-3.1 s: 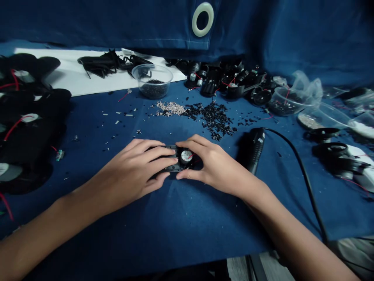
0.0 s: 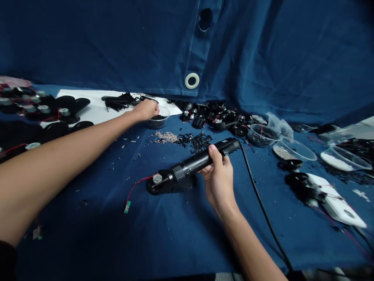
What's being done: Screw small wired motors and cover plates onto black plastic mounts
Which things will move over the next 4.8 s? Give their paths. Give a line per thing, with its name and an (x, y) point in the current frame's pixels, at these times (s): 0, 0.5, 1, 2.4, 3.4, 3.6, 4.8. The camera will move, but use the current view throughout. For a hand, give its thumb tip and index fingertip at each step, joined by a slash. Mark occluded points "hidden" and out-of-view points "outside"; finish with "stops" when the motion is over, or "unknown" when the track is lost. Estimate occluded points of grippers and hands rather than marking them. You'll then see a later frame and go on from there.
black corded electric screwdriver: (200, 161) (208, 157) (207, 155) (224, 157) (225, 140) (198, 126) (180, 127)
oblong black mount with wired motor and cover plate: (171, 183) (171, 183) (171, 183) (177, 180) stops
right hand: (213, 147)/(214, 154) (218, 146)/(216, 152) (217, 146)/(213, 152) (230, 148)/(234, 148) (206, 144)/(227, 131) (173, 142)/(202, 117) (158, 139)/(167, 130)

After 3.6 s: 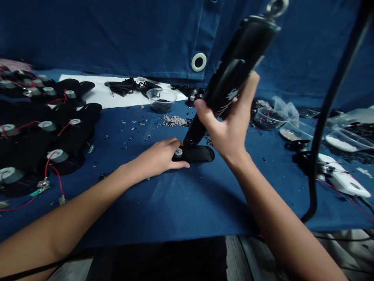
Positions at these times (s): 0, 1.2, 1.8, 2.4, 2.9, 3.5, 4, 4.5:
black corded electric screwdriver: (228, 80) (208, 81) (212, 80) (206, 81) (210, 97) (258, 117) (243, 146) (240, 154)
oblong black mount with wired motor and cover plate: (193, 155) (190, 155) (190, 155) (193, 155) (192, 155) (128, 114) (106, 112) (108, 110)
left hand: (191, 165)/(185, 149) (187, 166)/(184, 147) (187, 165)/(183, 149) (188, 164)/(185, 149) (187, 165)/(187, 147) (141, 124)/(127, 115) (121, 118)/(98, 117) (124, 117)/(105, 111)
right hand: (200, 101)/(228, 75) (188, 93)/(189, 94) (192, 95)/(182, 96) (182, 108)/(174, 105) (183, 149)/(183, 149) (233, 127)/(224, 139) (234, 147)/(242, 169) (254, 148)/(259, 161)

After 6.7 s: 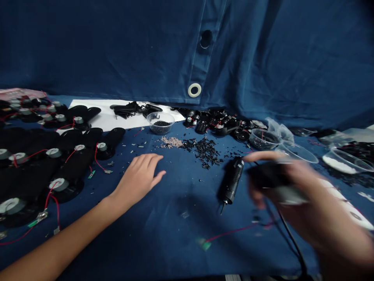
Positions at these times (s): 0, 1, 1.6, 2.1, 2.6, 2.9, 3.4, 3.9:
round black mount with wired motor: (275, 180) (169, 178) (173, 173) (177, 172) (178, 171) (177, 171) (177, 171) (178, 174)
left hand: (164, 172)/(162, 159) (166, 183)/(171, 173) (168, 180)/(177, 169) (177, 180)/(180, 166) (180, 179)/(179, 167) (175, 180)/(180, 167) (175, 181)/(180, 169) (177, 185)/(182, 172)

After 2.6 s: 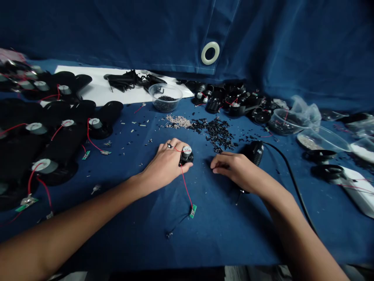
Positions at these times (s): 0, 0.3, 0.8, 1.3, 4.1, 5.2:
round black mount with wired motor: (186, 155) (185, 157) (186, 159) (188, 165) (187, 164) (189, 168)
left hand: (189, 164)/(188, 151) (183, 165)/(190, 151) (183, 167)/(189, 153) (185, 171)/(191, 157) (176, 164)/(177, 160) (178, 146)/(179, 147)
right hand: (215, 168)/(213, 170) (212, 168)/(209, 167) (209, 172)/(203, 173) (194, 169)/(191, 168) unknown

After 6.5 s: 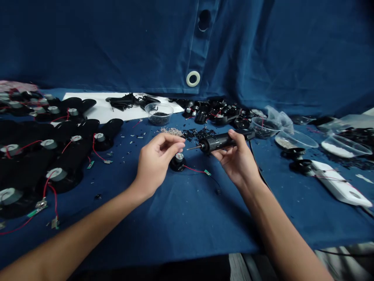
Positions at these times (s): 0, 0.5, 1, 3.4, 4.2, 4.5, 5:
black corded electric screwdriver: (223, 141) (215, 146) (213, 148) (245, 164) (235, 162) stops
left hand: (182, 144)/(182, 144) (183, 155)/(183, 156) (183, 155)/(182, 157) (179, 169)/(181, 163) (177, 169)/(179, 146) (177, 171)/(180, 140) (179, 163)/(181, 162)
right hand: (230, 130)/(227, 137) (222, 136)/(215, 141) (219, 138)/(213, 143) (243, 157)/(263, 153) (188, 166)/(182, 161) (186, 163)/(180, 157) (184, 165)/(180, 155)

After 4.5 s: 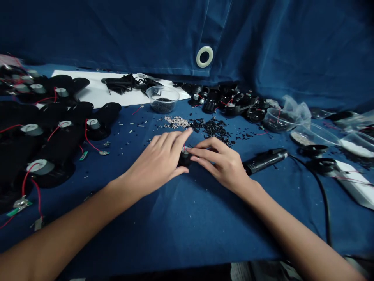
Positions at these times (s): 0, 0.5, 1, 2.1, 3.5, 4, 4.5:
black corded electric screwdriver: (264, 161) (264, 161) (264, 161) (264, 161) (261, 163) (317, 125) (285, 113)
round black mount with wired motor: (185, 157) (194, 158) (188, 157) (186, 155) (188, 155) (194, 164) (194, 164)
left hand: (185, 167)/(192, 132) (190, 159)/(192, 159) (185, 151)/(185, 152) (185, 156)/(187, 155) (188, 161)/(187, 160) (195, 171)/(192, 172) (193, 171)/(195, 170)
right hand: (198, 160)/(190, 151) (195, 161)/(191, 150) (200, 154)/(198, 143) (195, 156)/(193, 152) (251, 152)/(265, 150) (330, 110)/(319, 116) (285, 102)/(280, 101)

